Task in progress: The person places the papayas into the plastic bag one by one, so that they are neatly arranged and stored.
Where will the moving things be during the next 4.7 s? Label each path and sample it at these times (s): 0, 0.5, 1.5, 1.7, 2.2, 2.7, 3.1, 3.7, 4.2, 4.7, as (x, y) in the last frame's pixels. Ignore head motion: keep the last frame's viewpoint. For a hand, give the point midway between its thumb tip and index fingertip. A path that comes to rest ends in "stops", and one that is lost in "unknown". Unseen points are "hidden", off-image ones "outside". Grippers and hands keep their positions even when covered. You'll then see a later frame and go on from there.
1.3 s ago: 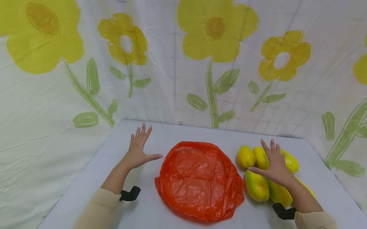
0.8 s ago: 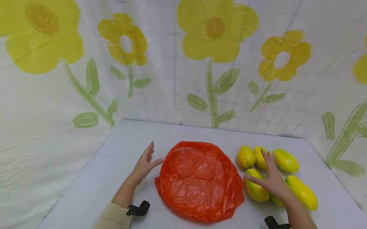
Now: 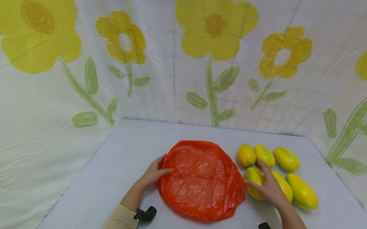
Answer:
yellow-green papaya: (255, 183) (251, 183) (252, 182) (251, 175) (235, 160) (213, 150) (199, 148) (186, 150) (181, 154) (179, 156)
right hand: (249, 168) (245, 173) (246, 172) (246, 166) (231, 152) (209, 142) (195, 140) (182, 143) (178, 147) (176, 150)

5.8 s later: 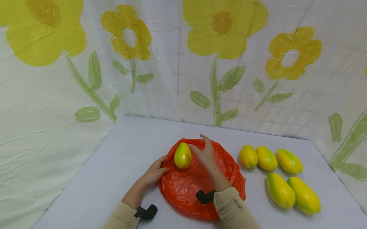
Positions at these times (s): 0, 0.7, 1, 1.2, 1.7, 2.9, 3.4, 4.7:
yellow-green papaya: (248, 156) (248, 156) (248, 156) (248, 156) (248, 156) (245, 153) (244, 153) (226, 143)
right hand: (193, 140) (224, 137) (238, 139) (245, 140) (249, 144) (240, 149) (242, 149) (224, 139)

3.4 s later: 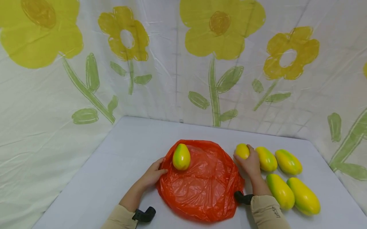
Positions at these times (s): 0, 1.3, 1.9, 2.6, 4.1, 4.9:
yellow-green papaya: (242, 153) (224, 143) (204, 146) (197, 151) (194, 155) (197, 156)
right hand: (240, 150) (222, 139) (201, 142) (193, 147) (192, 150) (203, 146)

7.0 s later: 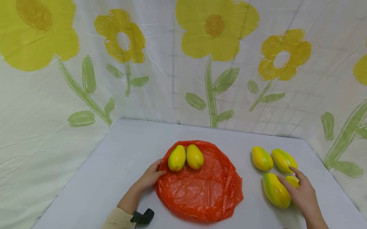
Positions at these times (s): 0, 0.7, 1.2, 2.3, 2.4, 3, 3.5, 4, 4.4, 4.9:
yellow-green papaya: (276, 190) (276, 190) (275, 190) (271, 187) (271, 187) (271, 186) (268, 177) (254, 163) (241, 154) (224, 145)
right hand: (285, 170) (281, 174) (271, 177) (267, 180) (267, 180) (267, 179) (265, 171) (251, 158) (237, 149) (221, 141)

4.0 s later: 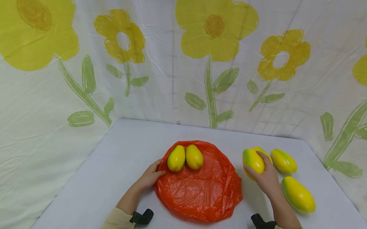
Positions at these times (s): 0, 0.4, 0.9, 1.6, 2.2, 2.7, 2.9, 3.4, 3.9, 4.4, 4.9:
yellow-green papaya: (253, 163) (240, 154) (224, 145) (210, 149) (209, 154) (210, 155) stops
right hand: (250, 158) (237, 149) (220, 141) (206, 145) (205, 149) (207, 148) (210, 146) (222, 141) (244, 138) (257, 141) (255, 147)

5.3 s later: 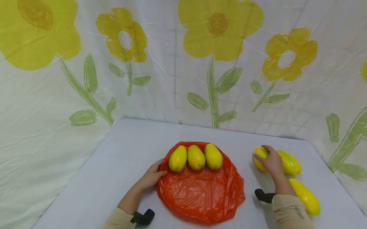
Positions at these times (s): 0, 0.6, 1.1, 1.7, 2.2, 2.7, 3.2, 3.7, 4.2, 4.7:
yellow-green papaya: (261, 159) (258, 157) (258, 156) (259, 156) (259, 156) (262, 151) (255, 151) (232, 157) (212, 162) (194, 171)
right hand: (257, 150) (255, 151) (256, 153) (257, 153) (258, 153) (260, 147) (254, 143) (233, 148) (211, 154) (195, 161)

